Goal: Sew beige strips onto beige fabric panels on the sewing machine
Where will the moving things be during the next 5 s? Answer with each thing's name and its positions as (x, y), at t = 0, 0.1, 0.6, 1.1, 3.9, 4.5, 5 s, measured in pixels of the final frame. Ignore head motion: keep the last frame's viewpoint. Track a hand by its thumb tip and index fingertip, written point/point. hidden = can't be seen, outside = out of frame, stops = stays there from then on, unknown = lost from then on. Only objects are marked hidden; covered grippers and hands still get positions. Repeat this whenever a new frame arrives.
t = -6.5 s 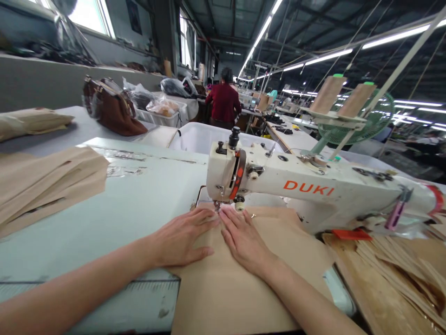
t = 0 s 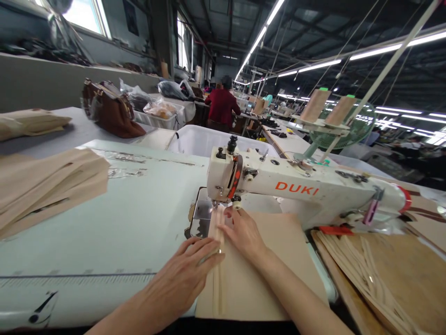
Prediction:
rectangular beige fabric panel: (261, 265) (257, 263) (263, 263) (261, 260) hidden (249, 247) (256, 252)
beige zipper strip: (219, 261) (215, 259) (207, 265) (207, 263) hidden (207, 263) (202, 265)
slotted beige fabric panel: (49, 189) (49, 189) (49, 189) (49, 189) (49, 189) outside outside
left hand: (200, 268)/(227, 258) (200, 272)/(225, 260) (197, 294)/(211, 282) (201, 289)/(210, 285) unknown
right hand: (220, 226)/(220, 216) (219, 230)/(215, 222) (213, 243)/(206, 232) (213, 242)/(204, 229) unknown

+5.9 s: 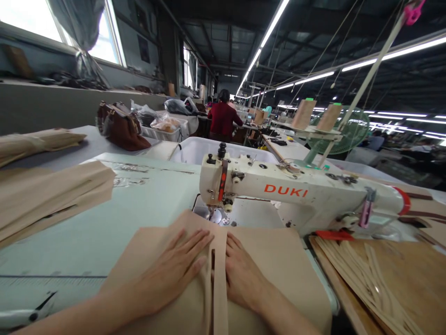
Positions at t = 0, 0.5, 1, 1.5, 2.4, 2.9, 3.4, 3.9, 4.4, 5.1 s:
rectangular beige fabric panel: (390, 298) (266, 275) (264, 279) (263, 277) (269, 260) (264, 251) (269, 265) (268, 277) (265, 270) (264, 275)
beige zipper strip: (213, 282) (206, 272) (204, 280) (203, 282) (210, 263) (210, 260) (208, 265) (207, 272) stops
slotted beige fabric panel: (171, 284) (162, 277) (161, 284) (162, 284) (169, 261) (172, 257) (166, 270) (160, 287) (147, 278) (145, 282)
left hand: (201, 258)/(212, 236) (204, 246)/(209, 225) (200, 252)/(208, 230) (197, 254)/(208, 233) (206, 247)/(214, 224) (205, 246)/(213, 223) (203, 256)/(211, 232) outside (175, 302)/(197, 273) (174, 319)/(199, 299)
right hand: (211, 272)/(202, 252) (211, 262)/(204, 241) (213, 260)/(203, 241) (215, 259)/(205, 241) (217, 235)/(211, 221) (217, 233)/(210, 219) (220, 249)/(214, 236) outside (218, 314)/(206, 306) (208, 324)/(200, 322)

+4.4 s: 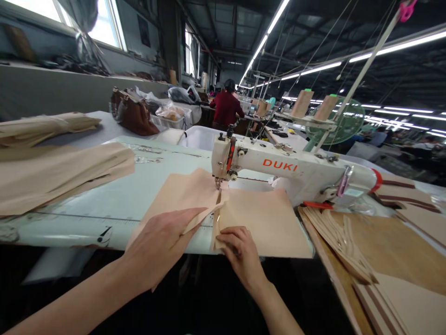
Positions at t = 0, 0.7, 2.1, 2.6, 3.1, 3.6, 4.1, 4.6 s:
rectangular beige fabric panel: (259, 221) (258, 223) (262, 218) (262, 218) (258, 206) (258, 199) (260, 202) (259, 195)
beige zipper strip: (218, 219) (219, 218) (219, 217) (217, 215) (218, 205) (218, 195) (218, 196) (219, 192)
slotted beige fabric panel: (178, 214) (176, 219) (182, 230) (184, 221) (184, 207) (188, 197) (188, 200) (190, 191)
left hand: (202, 218)/(213, 210) (200, 231)/(214, 227) (202, 299)/(221, 247) unknown
right hand: (224, 246)/(216, 239) (218, 248)/(213, 247) (239, 228)/(231, 225) (226, 227)/(212, 217) (226, 212)/(214, 202) (224, 192)/(218, 189) (222, 187)/(223, 188) (226, 196)/(217, 193)

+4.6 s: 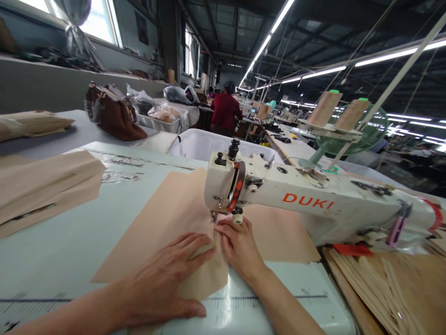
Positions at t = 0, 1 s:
rectangular beige fabric panel: (273, 234) (268, 220)
slotted beige fabric panel: (174, 233) (182, 207)
left hand: (202, 315)/(219, 253) (210, 267)/(220, 229)

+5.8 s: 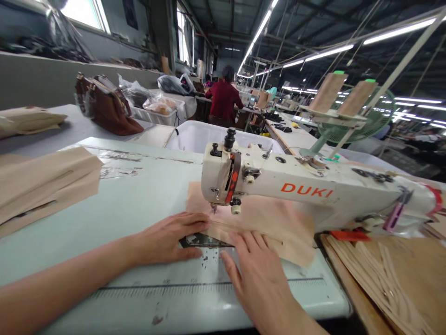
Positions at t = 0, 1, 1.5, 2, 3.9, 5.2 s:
beige zipper strip: (247, 232) (246, 216) (247, 217) (243, 218) (219, 273) (215, 279)
slotted beige fabric panel: (254, 221) (241, 212) (243, 212) (246, 212) (259, 289) (260, 301)
left hand: (200, 254)/(212, 228) (204, 257)/(215, 220) (204, 256)/(217, 219) (203, 257)/(216, 223) outside outside

